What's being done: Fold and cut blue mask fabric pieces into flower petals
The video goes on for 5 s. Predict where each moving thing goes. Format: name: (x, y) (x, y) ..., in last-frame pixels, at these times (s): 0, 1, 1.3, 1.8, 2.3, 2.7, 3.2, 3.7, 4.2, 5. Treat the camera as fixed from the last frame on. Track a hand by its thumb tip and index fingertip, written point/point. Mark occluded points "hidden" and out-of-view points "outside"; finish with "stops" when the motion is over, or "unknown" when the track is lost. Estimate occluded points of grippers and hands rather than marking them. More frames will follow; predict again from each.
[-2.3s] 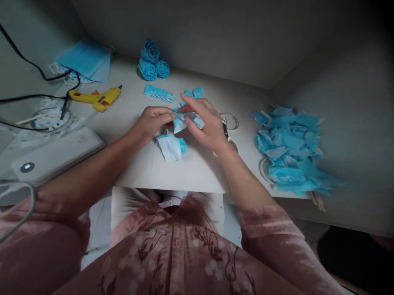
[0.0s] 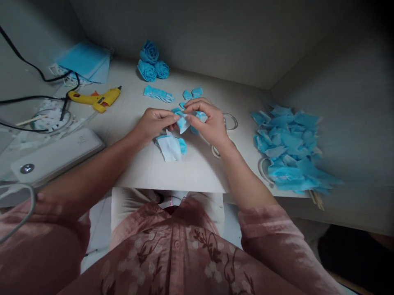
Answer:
blue and white mask fabric square: (183, 121) (179, 117) (183, 115) (182, 116) (182, 116) (173, 109) (176, 106) (176, 108) stops
left hand: (181, 118)/(176, 127) (175, 113)/(173, 120) (176, 113)/(175, 120) (176, 108)/(173, 116) (180, 119)/(175, 122) (175, 109)/(170, 114) (176, 112)/(171, 116) (176, 112)/(172, 116) (178, 114)/(174, 118) (178, 114)/(175, 118)
right hand: (183, 114)/(184, 115) (187, 103)/(184, 114) (176, 117)/(181, 120) (179, 120)/(184, 122) (177, 117)/(182, 120) (177, 122)/(173, 111) (177, 117)/(177, 120) (175, 113)/(180, 110) (177, 113)/(176, 111) (179, 116)/(178, 114)

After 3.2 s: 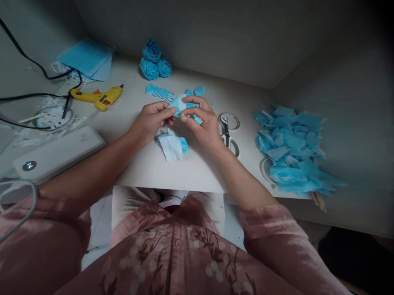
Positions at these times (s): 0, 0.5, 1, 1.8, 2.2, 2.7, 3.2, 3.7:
blue and white mask fabric square: (178, 105) (178, 107) (182, 107) (181, 107) (177, 109) (181, 114) (181, 122) (178, 116)
left hand: (178, 111)/(173, 115) (178, 111)/(174, 115) (180, 113)/(176, 117) (180, 113)/(177, 117) (179, 119)/(177, 119) (181, 124)/(179, 124) (181, 129)/(175, 130) (184, 126)/(173, 125)
right hand: (179, 116)/(180, 119) (177, 111)/(182, 109) (179, 112)/(178, 110) (181, 115)/(180, 113) (178, 115)/(178, 113) (189, 108)/(183, 99) (180, 117)/(178, 118) (182, 119)/(179, 120)

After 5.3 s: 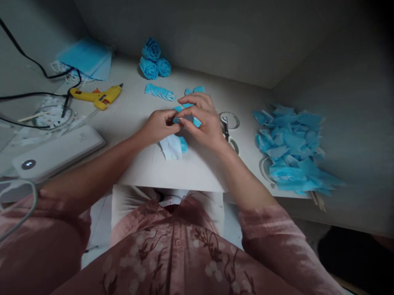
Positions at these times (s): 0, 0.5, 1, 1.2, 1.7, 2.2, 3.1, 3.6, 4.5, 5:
blue and white mask fabric square: (177, 119) (178, 115) (177, 113) (177, 112) (177, 112) (178, 111) (182, 109) (189, 104) (182, 112) (181, 112)
right hand: (180, 119)/(176, 115) (186, 116)/(178, 116) (187, 115)/(177, 115) (186, 116)/(176, 115) (183, 117)/(176, 116) (183, 116)/(176, 114) (181, 115)/(179, 97) (188, 111)/(182, 105) (181, 121)/(178, 114) (181, 122)/(177, 115)

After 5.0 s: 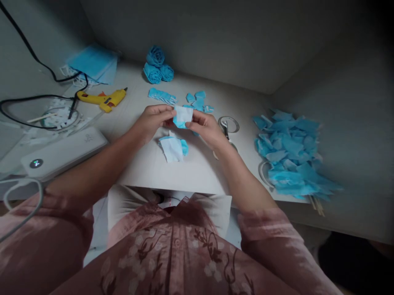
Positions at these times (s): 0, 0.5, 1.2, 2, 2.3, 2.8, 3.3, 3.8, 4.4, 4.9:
blue and white mask fabric square: (183, 116) (183, 116) (183, 110) (187, 114) (188, 112) (187, 124) (182, 121) stops
left hand: (177, 110)/(174, 116) (179, 114)/(173, 110) (180, 115)/(178, 123) (182, 114)/(178, 125) (182, 113)/(180, 121) (181, 120)/(180, 127) (178, 114)/(178, 123) (176, 113)/(177, 117) (177, 106)/(178, 119) (180, 118)/(178, 121)
right hand: (183, 125)/(178, 118) (182, 124)/(179, 119) (185, 116)/(182, 109) (188, 114)/(187, 99) (189, 111)/(187, 99) (186, 114)/(186, 115) (187, 120)/(182, 120) (190, 116)/(185, 114) (184, 115)/(188, 118) (183, 116)/(186, 116)

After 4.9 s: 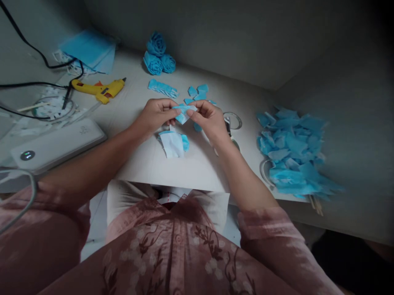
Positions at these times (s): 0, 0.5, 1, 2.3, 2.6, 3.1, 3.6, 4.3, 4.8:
blue and white mask fabric square: (183, 112) (183, 114) (181, 113) (181, 107) (184, 108) (182, 111) (176, 103) (178, 106) (179, 106)
left hand: (182, 111)/(179, 114) (182, 112)/(180, 117) (180, 110)/(179, 117) (179, 108)/(178, 108) (179, 104)/(179, 110) (179, 113)/(177, 113) (177, 104)/(172, 106) (177, 108)/(175, 109) (178, 108)/(175, 109)
right hand: (185, 109)/(187, 110) (188, 111)/(187, 112) (191, 114)/(181, 113) (187, 108)/(187, 112) (188, 113)/(193, 117) (186, 114)/(190, 118) (240, 111)/(236, 106) (233, 120)/(229, 118) (235, 117)/(228, 116)

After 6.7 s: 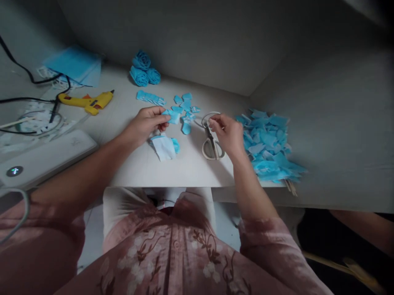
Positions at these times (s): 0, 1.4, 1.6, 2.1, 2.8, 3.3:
small white tape strip: (201, 124) (178, 120) (177, 121) (177, 121) (176, 120) hidden
right hand: (210, 119)/(206, 121) (181, 122)/(179, 123) (179, 122)/(177, 123) (171, 129)/(170, 122) (169, 124)/(167, 104) (171, 116)/(170, 103)

